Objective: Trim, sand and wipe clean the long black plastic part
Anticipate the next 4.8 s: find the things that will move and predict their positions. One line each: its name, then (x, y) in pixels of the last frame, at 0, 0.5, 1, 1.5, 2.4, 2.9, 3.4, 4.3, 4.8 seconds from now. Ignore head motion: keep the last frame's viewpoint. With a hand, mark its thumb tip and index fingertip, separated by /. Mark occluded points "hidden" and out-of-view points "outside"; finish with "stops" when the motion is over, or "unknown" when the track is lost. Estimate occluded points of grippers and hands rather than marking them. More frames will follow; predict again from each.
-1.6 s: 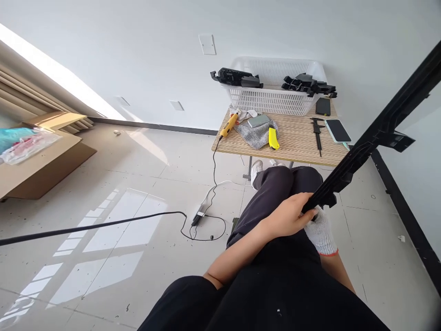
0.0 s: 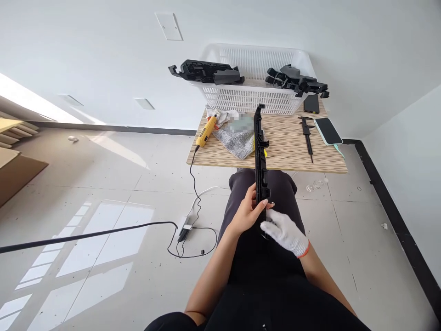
long black plastic part: (260, 167) (241, 164) (249, 161) (256, 154) (252, 154) (253, 161) stops
yellow utility knife: (265, 152) (259, 142) (275, 139) (293, 135) (284, 170) (283, 173) (281, 170) (283, 165) (284, 170)
left hand: (266, 200)/(262, 184) (243, 182)/(245, 173) (254, 181)/(258, 175) (261, 167)/(261, 160) (243, 165)/(257, 163) (246, 167)/(257, 163) (242, 167)/(256, 164) (250, 174)/(253, 177) (250, 174)/(254, 175)
right hand: (262, 220)/(258, 215) (256, 151)/(263, 138) unknown

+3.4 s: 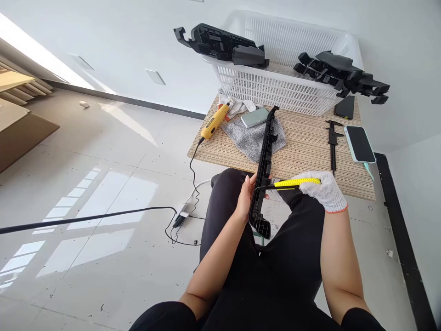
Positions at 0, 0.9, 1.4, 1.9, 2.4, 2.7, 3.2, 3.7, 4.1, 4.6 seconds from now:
long black plastic part: (264, 170) (265, 171) (265, 171) (265, 178) (257, 178) (254, 178) (256, 179) (259, 166) (262, 155) (262, 160)
yellow utility knife: (295, 184) (297, 178) (297, 184) (300, 174) (303, 176) (294, 184) (292, 183) (291, 186) (294, 185) (296, 173)
left hand: (250, 174)/(267, 171) (258, 186)/(260, 187) (258, 185)/(261, 185) (263, 172)/(267, 183) (256, 177)/(260, 180) (245, 175)/(252, 164) (241, 173)/(257, 167) (264, 188)/(261, 170) (266, 187)/(266, 177) (263, 185)/(258, 166)
right hand: (295, 186)/(291, 180) (297, 182)/(295, 177) (300, 183)/(298, 177) (304, 177)/(303, 174) (308, 178)/(307, 175) (297, 185)/(294, 180) (295, 183)/(292, 178) (296, 183)/(293, 178) (298, 185)/(294, 180) (300, 177)/(297, 172)

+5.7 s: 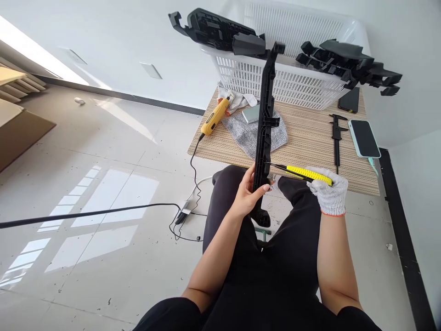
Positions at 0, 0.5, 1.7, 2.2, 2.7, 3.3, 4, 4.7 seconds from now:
long black plastic part: (265, 136) (278, 107) (272, 96) (271, 96) (271, 97) (271, 99) (271, 100) (275, 100)
yellow utility knife: hidden (309, 139) (304, 173) (298, 180) (301, 178) (300, 170) (299, 173) (307, 163)
left hand: (269, 183)/(259, 157) (274, 159)/(277, 155) (256, 157)/(265, 153) (256, 159)/(265, 155) (260, 162)/(267, 161) (262, 163)/(269, 159) (261, 162)/(266, 170) (266, 160)/(273, 168)

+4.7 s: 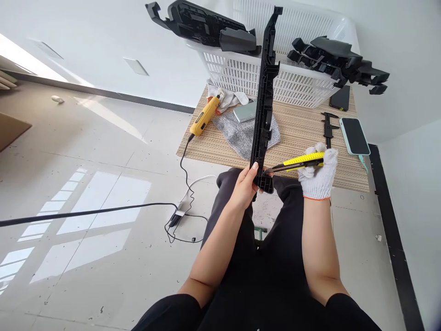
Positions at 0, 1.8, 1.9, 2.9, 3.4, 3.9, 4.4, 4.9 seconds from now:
long black plastic part: (265, 99) (273, 108) (273, 108) (275, 108) (276, 104) (278, 106) (288, 110) (278, 102)
yellow utility knife: (300, 163) (315, 170) (313, 167) (314, 171) (315, 169) (319, 173) (322, 177) (324, 169)
left hand: (258, 161)/(266, 168) (271, 162)/(271, 165) (270, 162)/(271, 166) (272, 163)/(272, 165) (272, 162)/(271, 168) (273, 166)/(267, 154) (277, 168)/(272, 156) (262, 157)/(273, 161)
right hand: (327, 147)/(314, 149) (312, 162)/(311, 171) (315, 160)/(312, 170) (314, 162)/(311, 173) (321, 159)/(311, 169) unknown

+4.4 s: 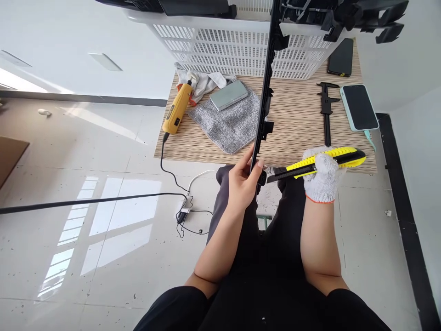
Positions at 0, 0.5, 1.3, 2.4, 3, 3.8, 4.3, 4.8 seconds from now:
long black plastic part: (267, 85) (252, 75) (206, 159) (249, 33) (250, 31) (239, 40) (240, 36) (235, 37)
yellow utility knife: (318, 165) (320, 155) (324, 147) (305, 131) (300, 114) (295, 121) (297, 122) (295, 125)
left hand: (262, 160)/(258, 146) (243, 150)/(260, 152) (227, 237)/(232, 200) (265, 149)/(256, 127) (248, 126)/(257, 128) (243, 127)/(253, 126) (244, 127)/(255, 127) (248, 129)/(256, 129)
right hand: (310, 155)/(314, 162) (339, 137)/(319, 143) (342, 128)/(332, 140) (324, 91)/(299, 113) (304, 99)/(295, 106) (294, 113)/(292, 110) (296, 112)/(293, 106) (294, 117)/(291, 113)

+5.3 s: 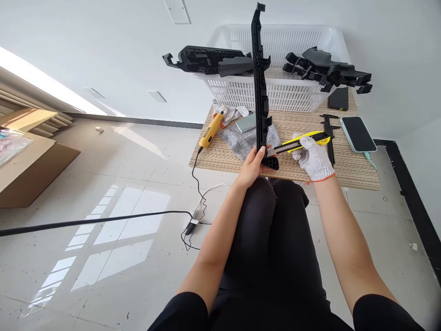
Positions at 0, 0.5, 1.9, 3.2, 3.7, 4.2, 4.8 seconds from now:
right hand: (300, 137)/(294, 138) (303, 136)/(298, 135) (302, 138)/(297, 138) (294, 145)/(295, 143) stops

